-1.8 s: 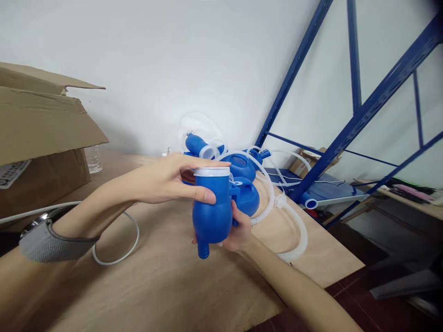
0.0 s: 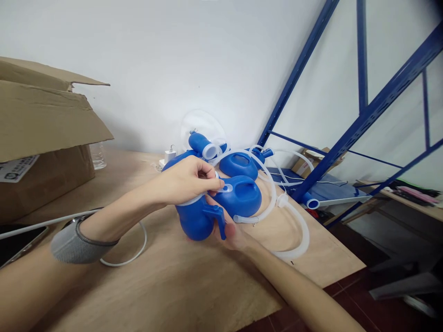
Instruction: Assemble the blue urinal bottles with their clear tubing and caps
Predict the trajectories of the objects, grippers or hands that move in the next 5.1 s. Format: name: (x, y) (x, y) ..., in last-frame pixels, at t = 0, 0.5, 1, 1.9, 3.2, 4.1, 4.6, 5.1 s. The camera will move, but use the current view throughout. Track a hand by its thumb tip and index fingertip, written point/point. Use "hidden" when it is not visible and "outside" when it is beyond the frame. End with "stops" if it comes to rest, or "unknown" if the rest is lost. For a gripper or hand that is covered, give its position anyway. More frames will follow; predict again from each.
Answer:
small blue urinal cup with white cap: (197, 216) (193, 214) (194, 222) (194, 233) (199, 225) (209, 232) (207, 225) (184, 219)
left hand: (225, 189)/(210, 193) (215, 194)/(205, 193) (214, 202)/(204, 198) (212, 208)/(204, 203) (220, 202)/(204, 203) (224, 204)/(211, 213) (221, 201)/(211, 203) unknown

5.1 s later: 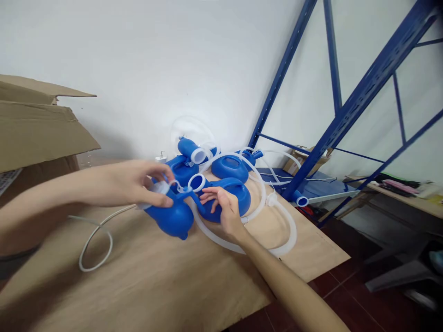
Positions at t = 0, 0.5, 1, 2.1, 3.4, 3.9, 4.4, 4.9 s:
small blue urinal cup with white cap: (172, 223) (157, 220) (153, 210) (148, 229) (146, 212) (143, 210) (149, 212) (161, 217)
clear corrugated tube with cap: (228, 244) (228, 246) (224, 245) (214, 263) (211, 264) stops
right hand: (217, 188)/(200, 193) (241, 225)/(237, 217) (218, 208)/(210, 198) (194, 225)/(197, 215) (213, 193)/(204, 184) (215, 194)/(208, 183) (216, 194)/(212, 189) (203, 207)/(202, 207)

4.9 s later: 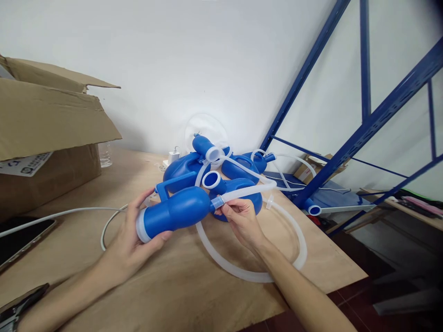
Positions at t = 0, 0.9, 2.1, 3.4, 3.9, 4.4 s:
small blue urinal cup with white cap: (176, 211) (177, 211) (176, 211) (183, 218) (178, 214) (174, 211)
clear corrugated tube with cap: (227, 266) (231, 252) (226, 243) (235, 250) (228, 259) (215, 262)
left hand: (168, 226)/(153, 189) (167, 225)/(151, 194) (168, 225)/(150, 193) (160, 228)/(170, 218) unknown
right hand: (220, 206)/(217, 205) (219, 197)/(214, 201) (215, 201)/(206, 208) (213, 208)/(212, 222) (213, 208)/(210, 220) (211, 205)/(206, 217)

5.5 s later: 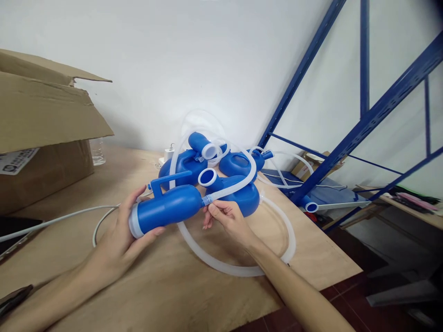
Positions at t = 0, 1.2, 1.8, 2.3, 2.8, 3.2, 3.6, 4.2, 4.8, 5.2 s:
small blue urinal cup with white cap: (167, 207) (150, 193) (161, 211) (155, 214) (143, 226) stops
clear corrugated tube with cap: (210, 261) (189, 238) (219, 248) (220, 242) (222, 261) (215, 259) (184, 244) (176, 278) (151, 252) (153, 255)
left hand: (158, 222)/(144, 187) (143, 202)/(124, 171) (147, 195)/(143, 184) (147, 206)/(145, 179) (209, 169)/(212, 140) (200, 143)/(203, 142) (207, 165)/(195, 148) (211, 187)/(211, 161) (220, 185)/(210, 154) (217, 184)/(208, 169)
right hand: (207, 204)/(202, 217) (200, 260)/(189, 239) (267, 194)/(274, 189) (323, 160)/(319, 159) (229, 178)/(222, 156) (209, 184)/(192, 159) (164, 222)/(168, 198) (248, 179)/(241, 177) (252, 179)/(244, 180) (251, 179)/(244, 182)

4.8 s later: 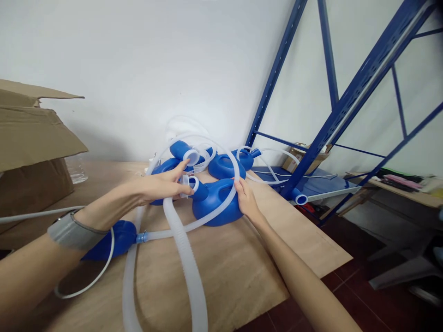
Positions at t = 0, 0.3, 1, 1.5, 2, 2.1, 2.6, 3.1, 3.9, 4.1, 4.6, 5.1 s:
clear corrugated tube with cap: (129, 267) (132, 271) (129, 267) (126, 267) (215, 213) (215, 213) (203, 223) (204, 236) (204, 240) stops
left hand: (199, 190)/(191, 160) (197, 189)/(189, 174) (190, 191)/(190, 172) (197, 199)/(199, 175) (192, 200)/(211, 182) (199, 199)/(208, 170) (216, 184)/(219, 187) (214, 186)/(211, 195) (211, 185)/(210, 194) (212, 185)/(211, 193) (211, 186)/(213, 195) (209, 185)/(207, 195)
right hand: (236, 179)/(230, 181) (235, 179)/(230, 183) (234, 180)/(229, 181) (235, 180)/(228, 183) (233, 181)/(228, 187) (232, 181)/(228, 186) (223, 190)/(218, 177) (217, 196)/(216, 192) (216, 197)/(209, 191) stops

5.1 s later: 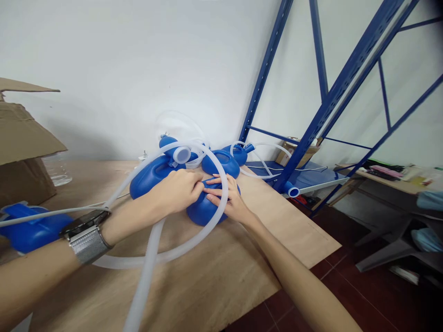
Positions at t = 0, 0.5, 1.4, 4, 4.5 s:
small blue urinal cup with white cap: (33, 229) (33, 229) (33, 229) hidden (64, 202)
clear corrugated tube with cap: (195, 240) (193, 240) (192, 249) (185, 262) (177, 266)
large blue urinal bottle: (206, 204) (209, 203) (211, 205) (236, 189) (243, 185)
right hand: (207, 195)/(200, 191) (206, 194)/(200, 190) (204, 196)/(198, 191) (265, 181)/(253, 187) (275, 177)/(273, 184)

